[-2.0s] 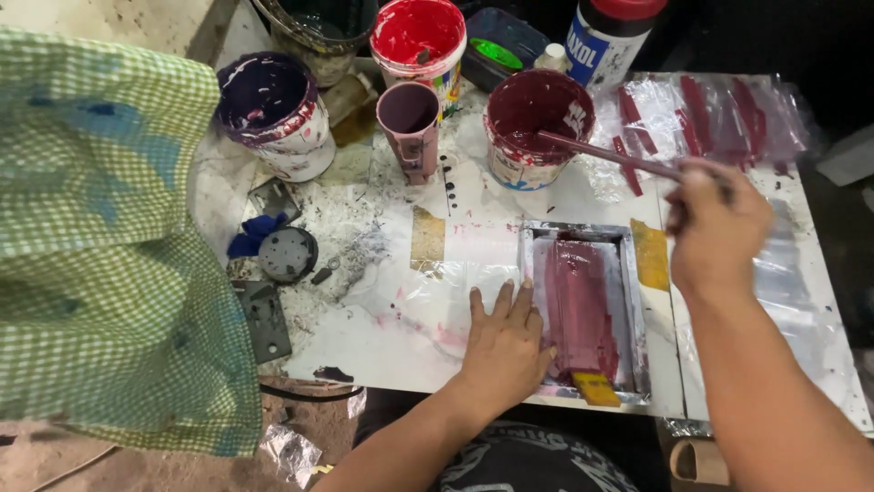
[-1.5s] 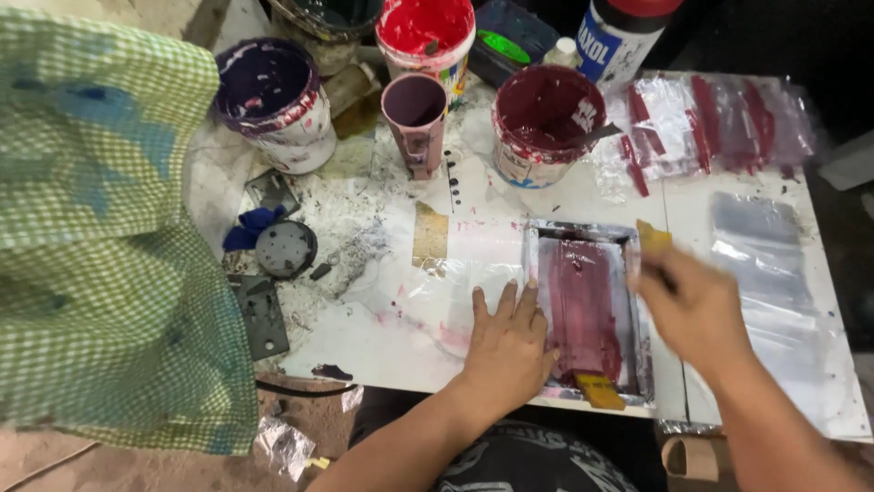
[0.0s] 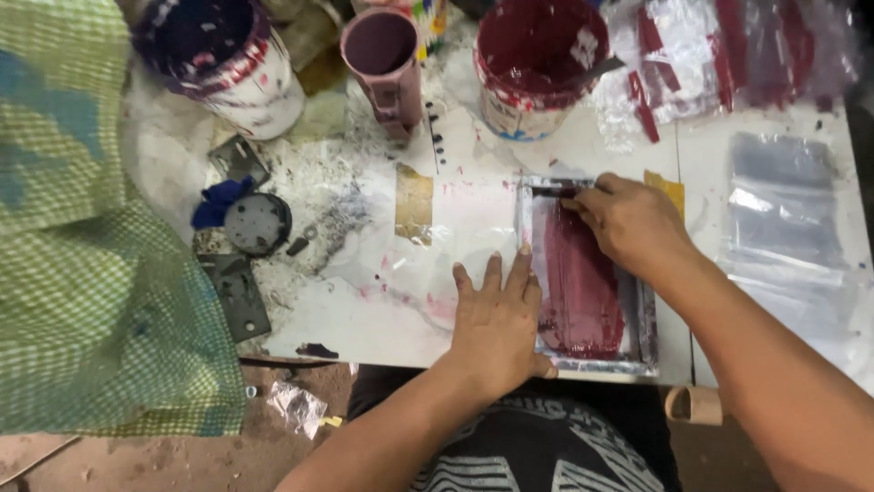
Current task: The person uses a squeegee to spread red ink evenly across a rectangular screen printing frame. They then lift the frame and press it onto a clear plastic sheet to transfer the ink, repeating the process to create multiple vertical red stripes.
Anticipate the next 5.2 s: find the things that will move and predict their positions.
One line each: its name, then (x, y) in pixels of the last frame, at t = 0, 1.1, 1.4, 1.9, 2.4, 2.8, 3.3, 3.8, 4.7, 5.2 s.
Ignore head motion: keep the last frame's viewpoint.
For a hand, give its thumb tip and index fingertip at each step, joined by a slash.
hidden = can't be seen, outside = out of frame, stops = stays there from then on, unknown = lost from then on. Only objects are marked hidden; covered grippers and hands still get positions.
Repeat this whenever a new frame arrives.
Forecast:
small yellow squeegee: (574, 202) (581, 333) (580, 335) (581, 198) (581, 350) (591, 211) (584, 209) (591, 234) (580, 351) (579, 211)
right hand: (581, 210)/(581, 203) (617, 352)/(585, 329) (613, 350)/(583, 327) (591, 199)/(581, 196) (611, 362)/(582, 353) (600, 217)/(590, 203) (593, 208)/(583, 209) (599, 244)/(602, 233) (609, 360)/(591, 347) (582, 218)/(586, 206)

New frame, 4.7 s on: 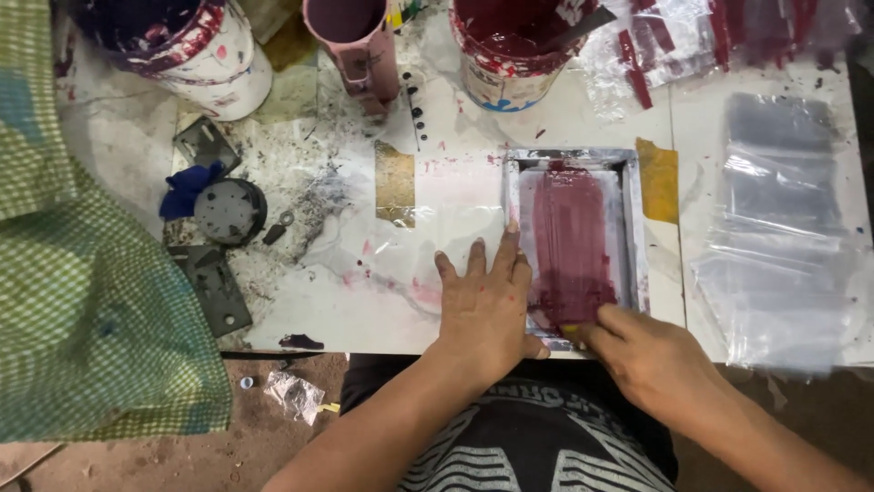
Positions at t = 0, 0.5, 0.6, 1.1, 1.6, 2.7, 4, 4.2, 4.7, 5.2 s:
small yellow squeegee: (572, 331) (569, 185) (571, 183) (569, 241) (579, 329) (589, 340) (589, 340) (589, 340) (589, 340) (576, 347)
left hand: (545, 352)/(523, 263) (544, 355)/(520, 265) (543, 355)/(521, 263) (542, 354)/(519, 263) (547, 351)/(521, 258) (558, 315)/(525, 254) (543, 264)/(502, 262) (535, 264)/(503, 264) (520, 259)/(504, 271) (513, 256)/(502, 269)
right hand: (602, 340)/(583, 327) (571, 193)/(575, 181) (577, 188)/(579, 180) (580, 251)/(576, 251) (586, 358)/(586, 339) (659, 232)/(671, 254) (662, 249)/(670, 256) (658, 249)/(670, 257) stops

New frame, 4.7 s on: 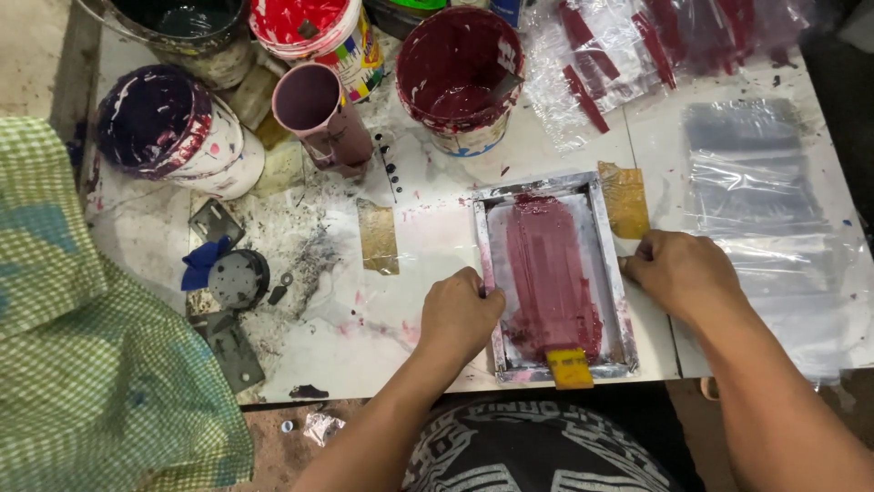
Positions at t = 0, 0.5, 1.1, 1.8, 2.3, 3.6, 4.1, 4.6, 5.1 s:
rectangular screen printing frame: (553, 279) (550, 276) (447, 293) (466, 293) (472, 290) (470, 290) (469, 291) (482, 291) (491, 290)
small yellow squeegee: (569, 368) (556, 374) (466, 384) (479, 381) (485, 377) (483, 377) (484, 379) (496, 378) (507, 375)
clear plastic sheet: (460, 256) (460, 256) (460, 256) (460, 256) (460, 256) (569, 276) (579, 276) (585, 274) (587, 276)
left hand: (491, 295)/(475, 309) (480, 294)/(471, 308) (392, 317)/(381, 334) (405, 311)/(395, 323) (410, 309)/(400, 322) (411, 307)/(401, 319) (410, 308)/(399, 322) (419, 310)/(407, 321) (430, 310)/(416, 322)
right hand: (626, 262)/(646, 275) (626, 263)/(647, 275) (636, 259)/(642, 272) (626, 309)/(624, 296) (620, 309)/(621, 300) (626, 306)/(617, 286) (637, 308)/(618, 290) (636, 313)/(621, 294) (590, 370)/(590, 351)

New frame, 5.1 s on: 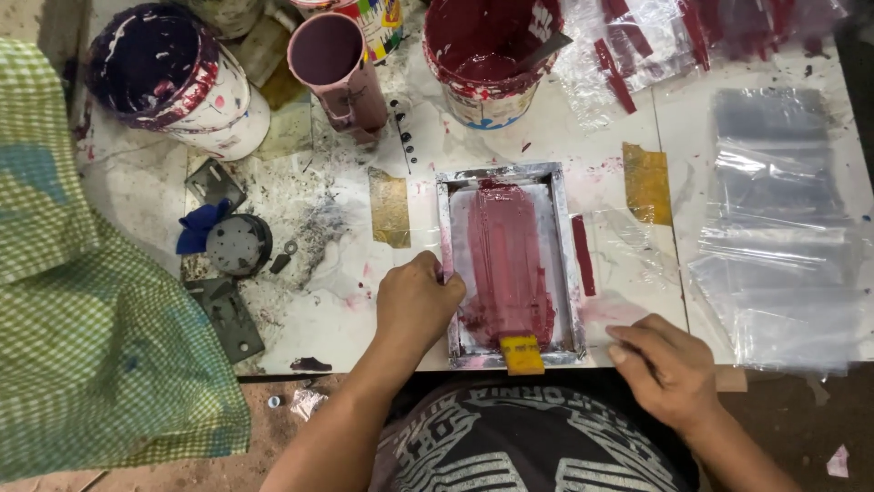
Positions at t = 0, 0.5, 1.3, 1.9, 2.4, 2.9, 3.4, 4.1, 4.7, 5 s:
right hand: (611, 350)/(612, 332) (634, 334)/(635, 311) (631, 322)/(634, 300) (598, 364)/(598, 335) stops

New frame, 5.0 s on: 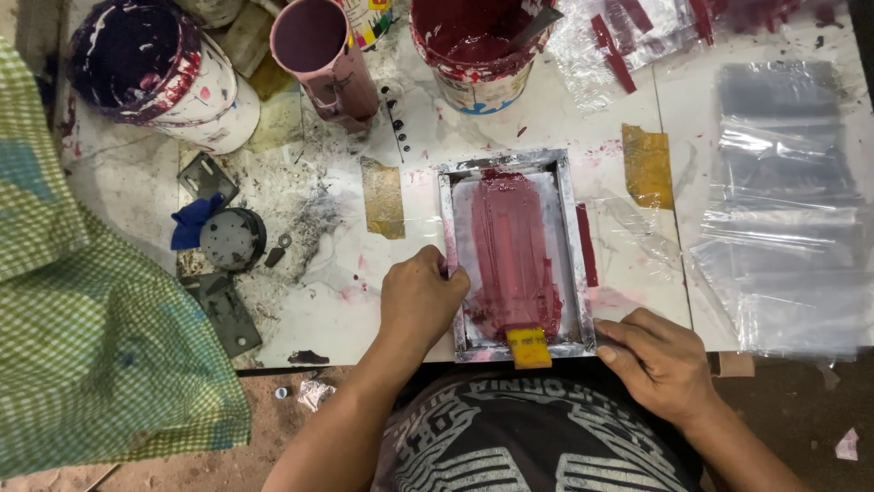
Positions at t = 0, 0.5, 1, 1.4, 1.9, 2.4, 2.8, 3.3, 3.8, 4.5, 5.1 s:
small yellow squeegee: (527, 347) (529, 348) (527, 349) (528, 349) (530, 347) (528, 348) (528, 348) (528, 348) (535, 278) (495, 175) (526, 333)
left hand: (452, 275)/(439, 286) (452, 276)/(440, 287) (453, 276)/(440, 286) (455, 273)/(442, 285) (468, 276)/(442, 258) (490, 330)/(449, 255) (500, 359)/(451, 256) (504, 362)/(457, 258) (503, 363)/(459, 257) (490, 364)/(453, 264) (495, 363)/(455, 262)
right hand: (600, 348)/(599, 324) (599, 347)/(599, 324) (599, 346)/(598, 324) (596, 356)/(595, 325) (591, 347)/(588, 323) (583, 350)/(583, 324) (573, 345)/(578, 328) (540, 377)/(539, 325) (548, 286)/(545, 275) (504, 179)/(511, 177) (543, 342)/(540, 340)

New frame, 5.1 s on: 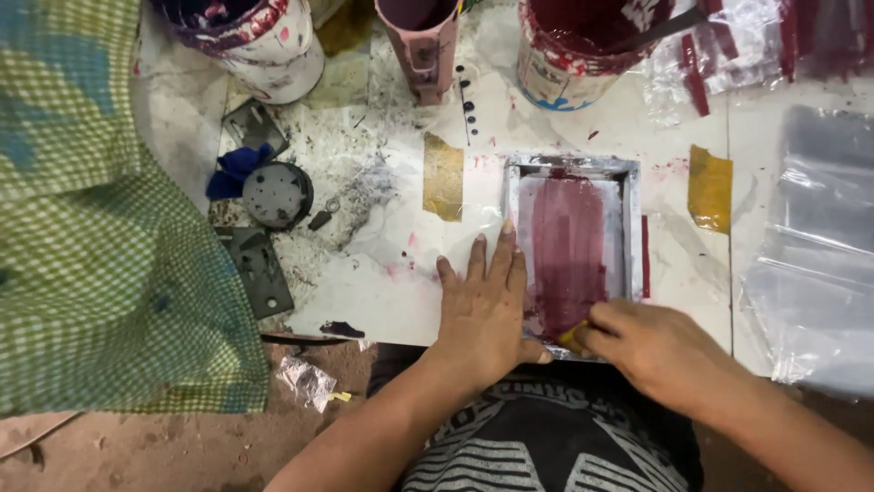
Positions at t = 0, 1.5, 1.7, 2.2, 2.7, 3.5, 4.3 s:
small yellow squeegee: (574, 336) (566, 171) (559, 195) (583, 299) (572, 197) (573, 179) (584, 218)
right hand: (599, 347)/(592, 345) (581, 180)/(581, 175) (574, 207)/(570, 201) (596, 302)/(582, 303) (579, 200)/(580, 192) (581, 186)/(581, 177) (599, 226)/(597, 224)

